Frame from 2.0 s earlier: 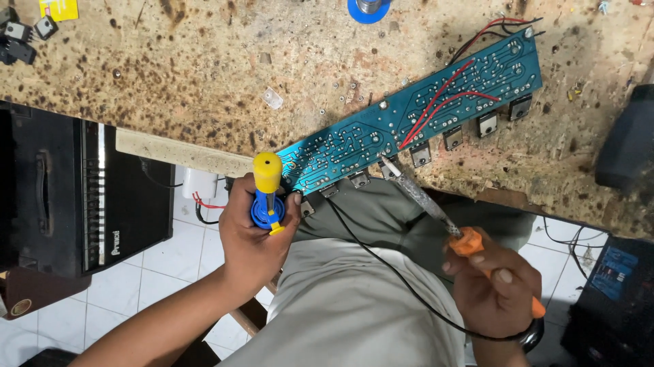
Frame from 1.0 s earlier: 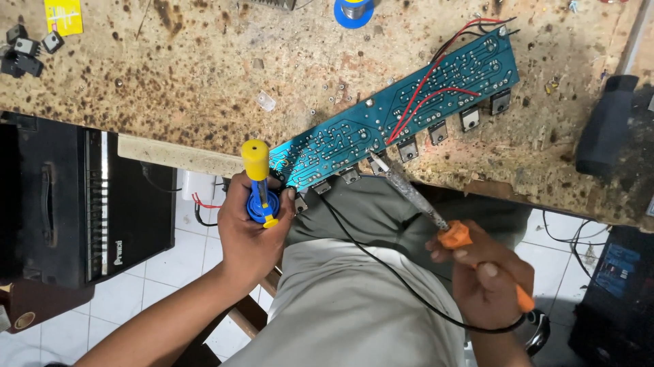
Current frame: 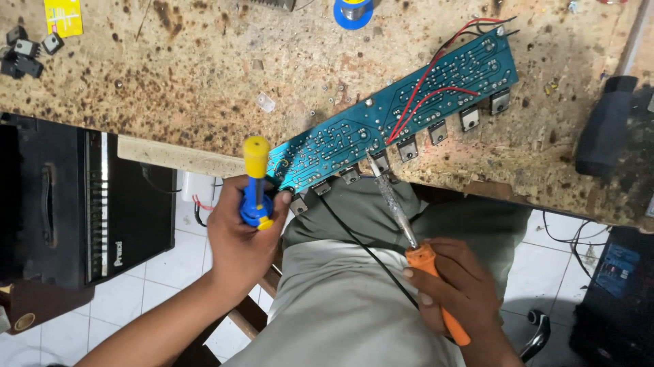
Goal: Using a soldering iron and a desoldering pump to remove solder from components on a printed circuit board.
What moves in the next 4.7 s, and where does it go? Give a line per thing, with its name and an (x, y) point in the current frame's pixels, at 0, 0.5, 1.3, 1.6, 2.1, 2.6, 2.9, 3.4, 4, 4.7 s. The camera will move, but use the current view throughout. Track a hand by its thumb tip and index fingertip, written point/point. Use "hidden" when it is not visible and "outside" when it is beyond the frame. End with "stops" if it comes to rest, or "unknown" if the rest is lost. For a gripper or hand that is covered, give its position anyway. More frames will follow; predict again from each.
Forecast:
orange-handled soldering iron: (417, 251) (415, 253) (416, 253) (418, 256) (477, 268) (508, 204) (458, 144) (450, 132) (450, 139) (533, 68)
blue and yellow desoldering pump: (256, 202) (153, 137) (278, 48) (293, 77) (173, 206) (276, 247) (278, 205) (299, 191) (286, 167) (276, 167)
long teal circuit board: (389, 113) (393, 124) (393, 124) (393, 124) (393, 124) (393, 124) (390, 123) (391, 116) (386, 94) (379, 95)
metal-backed power transistor: (408, 149) (408, 149) (408, 149) (408, 149) (408, 149) (408, 149) (415, 151) (405, 154) (393, 159) (418, 153)
metal-backed power transistor: (437, 133) (437, 133) (437, 133) (437, 133) (437, 133) (437, 133) (443, 128) (442, 112) (442, 96) (435, 95)
left hand: (285, 196)/(264, 191) (106, 213)/(174, 105) (249, 97)/outside (306, 113)/(322, 46) (284, 247)/(219, 151) (302, 244)/(277, 234) (310, 212)/(275, 197) (309, 209)/(281, 175) (302, 189)/(287, 133) (297, 190)/(286, 137)
right hand: (424, 289)/(408, 272) (423, 287)/(405, 273) (425, 287)/(405, 272) (425, 299)/(406, 273) (468, 294)/(473, 267) (448, 241)/(474, 231) (386, 187)/(423, 172) (379, 167)/(410, 159) (385, 167)/(409, 165) (436, 119)/(476, 101)

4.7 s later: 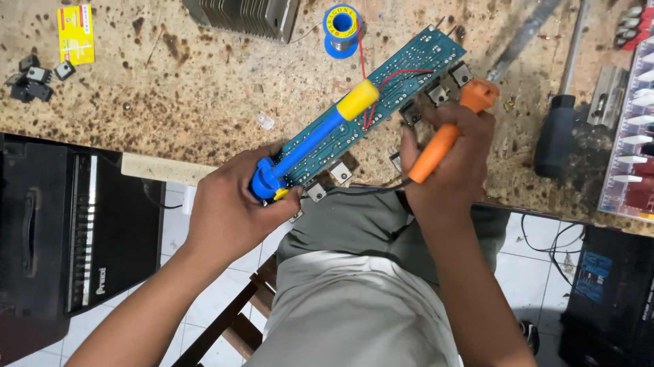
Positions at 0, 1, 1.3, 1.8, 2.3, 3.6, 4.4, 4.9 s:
orange-handled soldering iron: (484, 88) (471, 90) (471, 87) (453, 78) (457, 80) (476, 68) (425, 252) (387, 239)
blue and yellow desoldering pump: (274, 174) (273, 173) (270, 173) (262, 165) (261, 167) (261, 173) (258, 162) (253, 165)
metal-backed power transistor: (411, 113) (416, 127) (418, 125) hidden hidden hidden (429, 157) (429, 157)
left hand: (294, 195)/(283, 148) (292, 195)/(284, 153) (293, 195)/(286, 156) (293, 185)/(276, 183) (288, 187)/(275, 175) (294, 187)/(283, 163) (283, 174)/(267, 130) (278, 172)/(264, 143)
right hand: (412, 131)/(443, 114) (415, 135)/(435, 125) (418, 135)/(438, 120) (404, 112)/(432, 107) (419, 118)/(432, 111) (426, 101)/(460, 102) (428, 288)/(431, 285) (404, 273)/(394, 266)

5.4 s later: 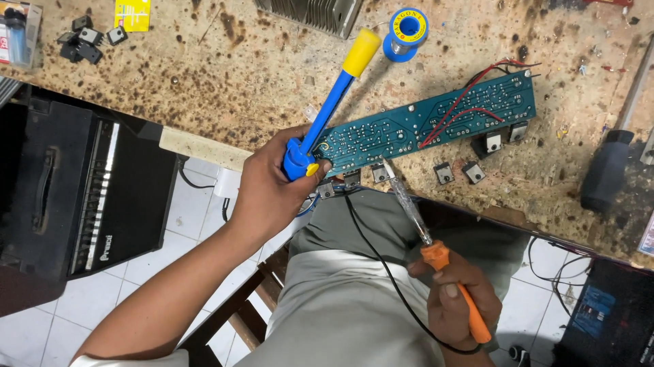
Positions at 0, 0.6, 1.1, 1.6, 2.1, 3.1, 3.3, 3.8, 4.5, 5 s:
orange-handled soldering iron: (431, 248) (431, 246) (437, 240) (440, 238) (439, 238) (463, 258) (637, 296) (480, 311) (447, 244) (440, 242)
blue and yellow desoldering pump: (301, 155) (301, 156) (301, 157) (212, 133) (268, 86) (338, 147) (398, 265) (387, 335) (335, 262) (253, 206)
left hand: (327, 165)/(315, 133) (329, 166)/(318, 134) (326, 168)/(315, 134) (192, 152)/(217, 96) (257, 104)/(279, 50) (373, 172)/(362, 120) (404, 304)/(433, 234) (366, 326)/(383, 311) (351, 274)/(346, 248) (267, 242)/(265, 189)
right hand: (450, 284)/(438, 278) (449, 283)/(437, 276) (460, 273)/(445, 267) (467, 268)/(451, 264) (466, 267)/(450, 264) (485, 299)/(470, 283) (627, 349)/(646, 341) outside (475, 275)/(456, 268) (470, 272)/(451, 269)

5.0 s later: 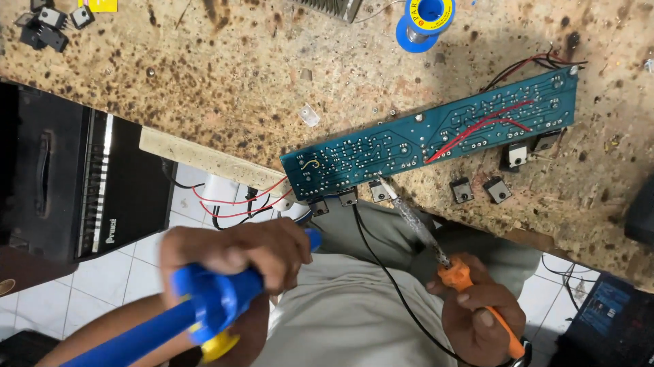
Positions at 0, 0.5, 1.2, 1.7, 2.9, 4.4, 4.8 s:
orange-handled soldering iron: (451, 268) (449, 264) (451, 264) (450, 266) (443, 348) (448, 266) (451, 263)
blue and yellow desoldering pump: (204, 304) (172, 238) (202, 196) (272, 250) (379, 356) (262, 196) (260, 194)
left hand: outside/(227, 266) (151, 334)/(193, 194) (183, 272)/(229, 158) (291, 341)/(292, 210) (359, 349)/(376, 332) (296, 192)/(278, 175) (294, 191)/(283, 156)
right hand: (484, 307)/(461, 299) (481, 305)/(461, 294) (485, 303)/(462, 296) (482, 303)/(461, 296) outside (480, 309)/(460, 290) (482, 306)/(464, 288)

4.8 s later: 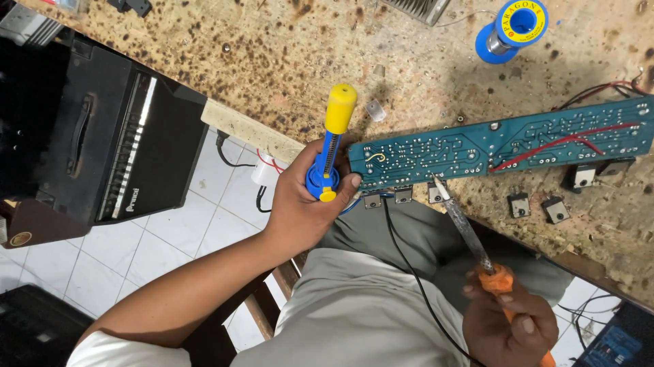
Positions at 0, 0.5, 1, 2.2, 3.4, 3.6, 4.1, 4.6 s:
blue and yellow desoldering pump: (324, 175) (321, 173) (321, 173) (321, 174) (324, 175) (324, 175) (324, 174) (268, 176)
long teal circuit board: (500, 146) (501, 146) (501, 146) (503, 147) (507, 149) (507, 147) (509, 147) (517, 151)
left hand: (358, 177)/(352, 142) (358, 176)/(352, 143) (357, 177)/(348, 145) (359, 176)/(352, 139) (361, 177)/(355, 140) (360, 176)/(353, 140) (361, 176)/(354, 140) (325, 168)/(305, 138)
right hand: (521, 319)/(503, 299) (522, 317)/(503, 298) (520, 316)/(503, 298) (517, 310)/(501, 296) (517, 314)/(496, 305) (510, 314)/(489, 301) (509, 318)/(480, 296) (518, 306)/(496, 299)

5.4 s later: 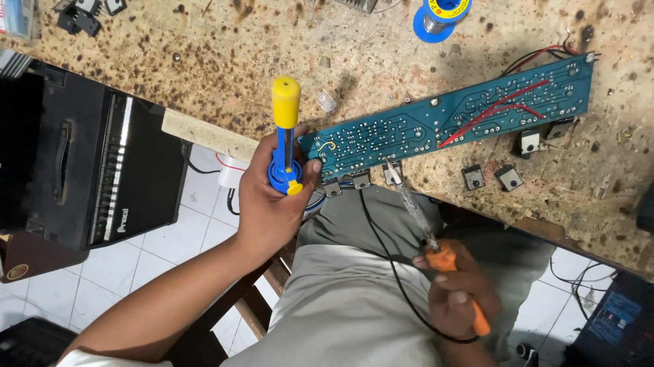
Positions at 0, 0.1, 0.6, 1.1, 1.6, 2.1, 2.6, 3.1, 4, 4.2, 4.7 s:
orange-handled soldering iron: (436, 251) (429, 255) (425, 255) (433, 250) (438, 249) (423, 257) (429, 251) (433, 251) (494, 300) (620, 330) (430, 321)
blue and yellow desoldering pump: (285, 169) (286, 169) (285, 168) (286, 167) (238, 160) (179, 156) (206, 136) (226, 155) (188, 227) (345, 297) (364, 336)
left hand: (319, 164)/(305, 131) (320, 163)/(306, 131) (321, 162)/(306, 131) (320, 163)/(304, 131) (285, 148)/(260, 126) (141, 216)/(190, 103) (177, 171)/(213, 95) (212, 206)/(236, 113) (278, 264)/(218, 185) (343, 336)/(374, 275) (350, 325)/(362, 309)
right hand: (462, 292)/(440, 282) (448, 298)/(429, 286) (447, 293)/(429, 290) (462, 284)/(445, 285) (464, 287)/(445, 281) (443, 296)/(420, 288) (453, 291)/(434, 288) (457, 288)/(436, 286) outside/(493, 341) outside outside

